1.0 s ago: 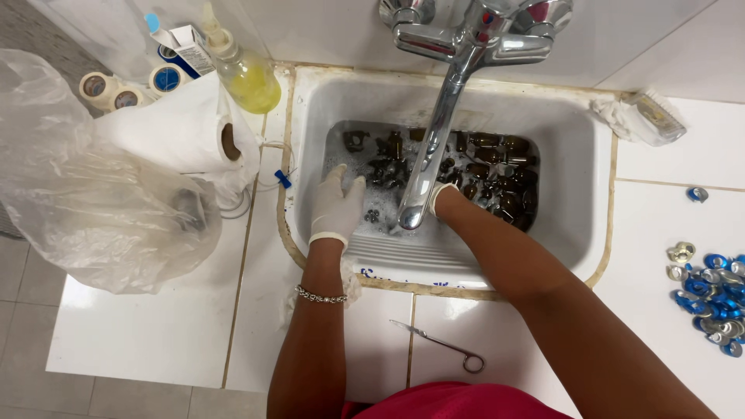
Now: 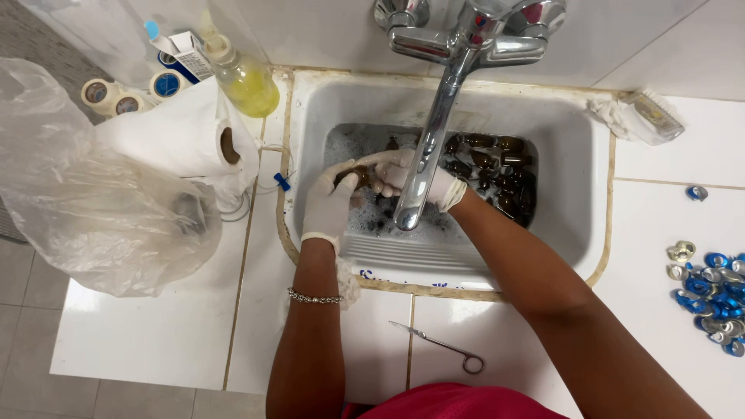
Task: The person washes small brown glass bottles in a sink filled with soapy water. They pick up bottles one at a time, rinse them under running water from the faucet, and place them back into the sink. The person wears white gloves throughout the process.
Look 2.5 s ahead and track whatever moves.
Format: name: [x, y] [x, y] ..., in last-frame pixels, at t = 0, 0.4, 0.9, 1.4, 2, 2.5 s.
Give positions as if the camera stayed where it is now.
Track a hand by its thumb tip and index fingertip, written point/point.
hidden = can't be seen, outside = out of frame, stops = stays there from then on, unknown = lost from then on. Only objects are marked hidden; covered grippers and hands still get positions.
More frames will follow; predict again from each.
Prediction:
left hand: [353, 175]/[352, 164] [353, 186]/[349, 172] [361, 186]/[362, 180] [348, 176]/[333, 164] stops
right hand: [377, 174]/[354, 164] [406, 182]/[386, 185] [364, 198]/[350, 178] [398, 207]/[396, 208] [520, 90]/[520, 23] [508, 104]/[502, 44]

